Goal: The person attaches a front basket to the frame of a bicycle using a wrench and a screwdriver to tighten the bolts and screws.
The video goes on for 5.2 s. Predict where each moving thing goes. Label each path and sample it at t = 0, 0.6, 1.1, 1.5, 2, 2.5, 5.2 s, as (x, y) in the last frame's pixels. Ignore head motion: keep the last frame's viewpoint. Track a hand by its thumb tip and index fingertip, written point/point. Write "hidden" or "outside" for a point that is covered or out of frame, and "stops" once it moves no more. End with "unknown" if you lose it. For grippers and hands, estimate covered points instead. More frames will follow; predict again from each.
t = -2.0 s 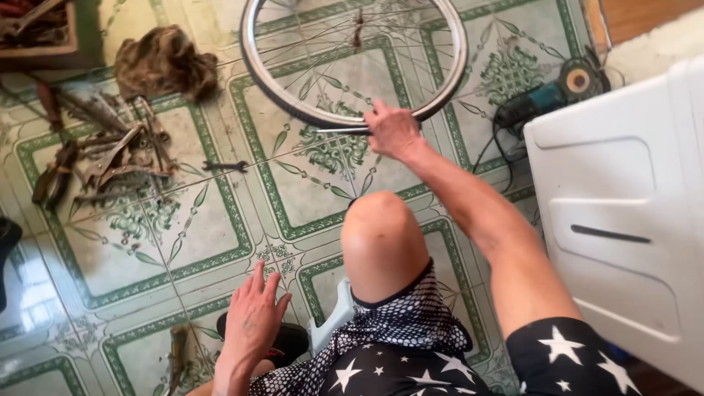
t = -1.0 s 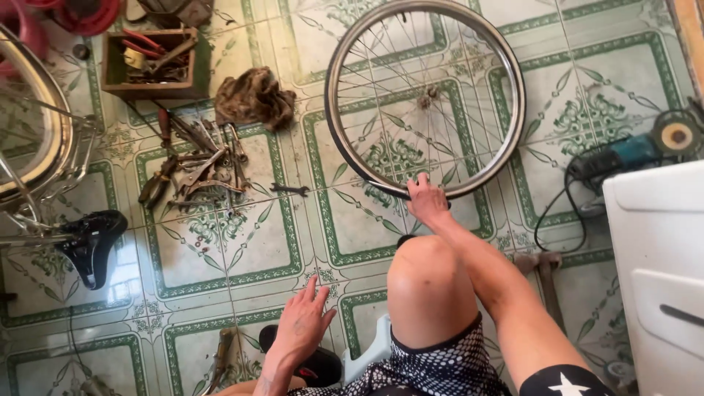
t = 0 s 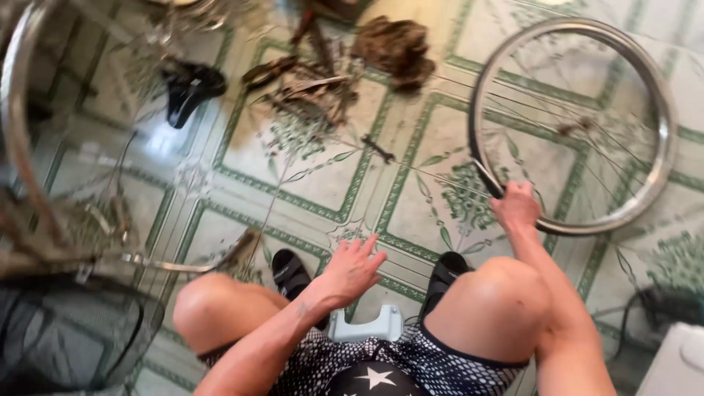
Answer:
loose bicycle wheel: (574, 126) (571, 247) stops
red-handled screwdriver: (493, 184) (558, 288) (453, 240) (428, 207) (417, 246) stops
left hand: (376, 278)/(380, 258) (346, 368)/(370, 344) (213, 268)/(207, 247) (234, 355)/(234, 359) (254, 376)/(254, 384) (265, 383)/(266, 390) unknown
right hand: (492, 200)/(507, 189) (552, 283)/(566, 274) (463, 247)/(471, 244) (440, 219)/(450, 220) (356, 206)/(363, 198) (310, 216)/(304, 208) (359, 198)/(367, 197)

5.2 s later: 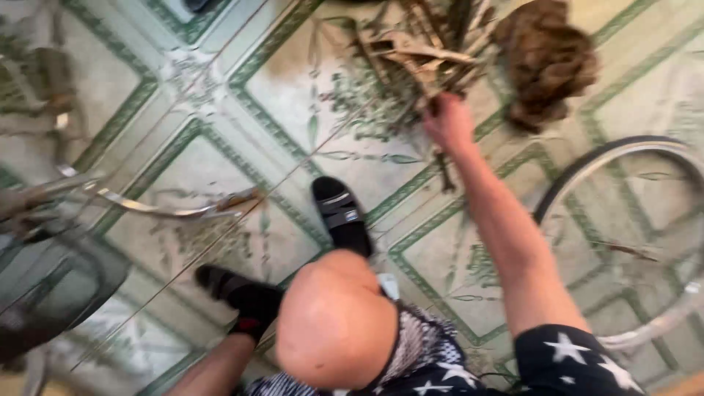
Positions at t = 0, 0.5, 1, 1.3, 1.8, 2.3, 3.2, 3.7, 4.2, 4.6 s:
locking pliers: (418, 57) (418, 57) (418, 57) (418, 57) (418, 57) (426, 73) (428, 121) (411, 137) stops
small silver wrench: hidden hidden hidden hidden hidden hidden hidden hidden (443, 61) (440, 77)
right hand: (429, 110)/(439, 110) (444, 118)/(451, 114) (454, 111)/(460, 106) (461, 115)/(465, 112) (452, 106)/(453, 103) (434, 118)/(442, 117) (431, 149)/(441, 154) (423, 77)/(420, 64) (437, 99)/(447, 86) (438, 97)/(455, 84)

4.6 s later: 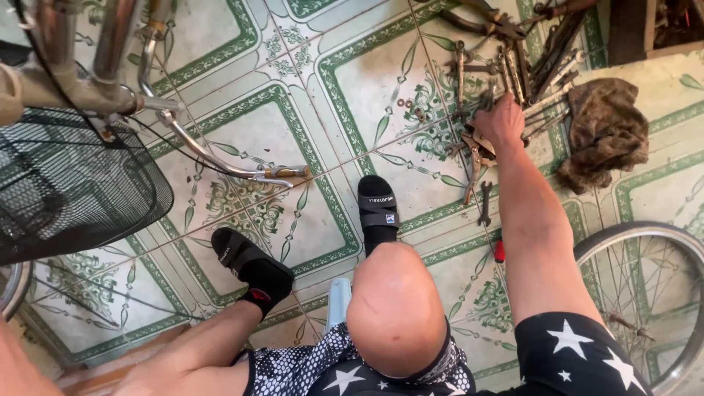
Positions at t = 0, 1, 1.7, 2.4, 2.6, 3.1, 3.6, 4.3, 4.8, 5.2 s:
small silver wrench: (491, 95) hidden (211, 160) (149, 126) (141, 127) (148, 136) (141, 135) (145, 139) (157, 133) (179, 155)
left hand: (259, 287)/(257, 293) outside outside outside outside outside outside outside outside outside
right hand: (484, 114)/(502, 105) (475, 120)/(483, 110) (217, 148)/(213, 147) (169, 144)/(166, 137) (156, 149)/(159, 136) (164, 157)/(166, 149) (164, 158)/(160, 157) (169, 158)/(168, 150) (172, 150)/(170, 146) (203, 172)/(210, 172)

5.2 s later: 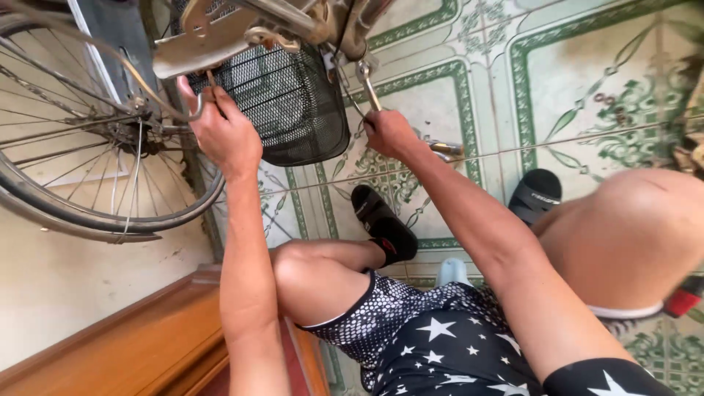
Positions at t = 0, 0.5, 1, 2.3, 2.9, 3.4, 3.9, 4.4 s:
small silver wrench: (354, 102) (353, 97) (345, 100) (347, 98) (342, 84) (355, 94) (344, 93) (344, 94)
left hand: (220, 90)/(219, 86) (227, 97)/(224, 94) (229, 96)/(228, 96) (236, 96)/(237, 96) (230, 91)/(231, 93) (230, 92)/(230, 92) (230, 92)/(226, 90) (236, 94)/(237, 95)
right hand: (365, 125)/(369, 127) (356, 113)/(359, 115) (352, 116)/(355, 120) (353, 113)/(354, 110) (352, 108)/(350, 102) (364, 116)/(366, 119) (351, 107)/(355, 113) (350, 112)/(352, 114)

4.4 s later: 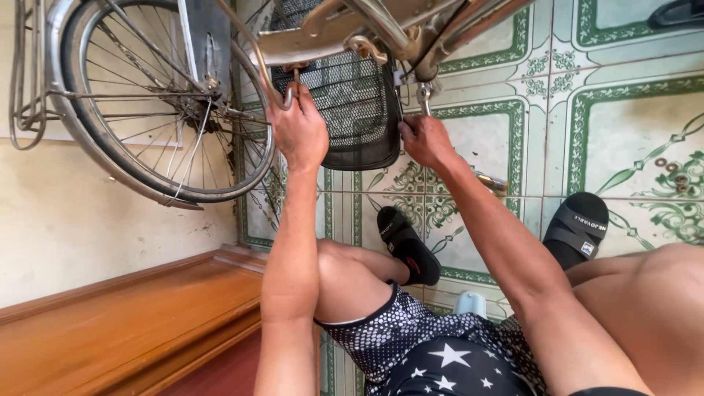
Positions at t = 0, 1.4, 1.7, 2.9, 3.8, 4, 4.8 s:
left hand: (304, 89)/(302, 90) (298, 87)/(294, 92) (296, 90)/(290, 89) (289, 92)/(287, 88) (290, 92)/(289, 93) (293, 93)/(290, 89) (296, 95)/(291, 90)

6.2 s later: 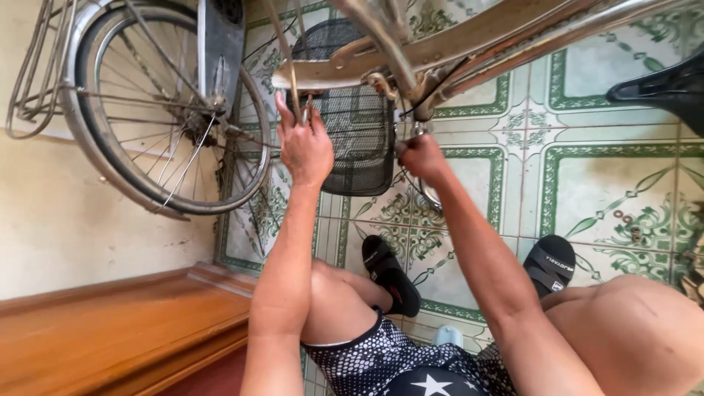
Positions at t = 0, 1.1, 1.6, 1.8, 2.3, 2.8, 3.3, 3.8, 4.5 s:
right hand: (397, 142)/(399, 153) (394, 155)/(394, 151) (408, 151)/(410, 156) (404, 150)/(405, 152) (400, 141)/(402, 145) (394, 137)/(400, 147) (398, 144)/(394, 148) (396, 151)/(394, 153) (404, 155)/(406, 158)

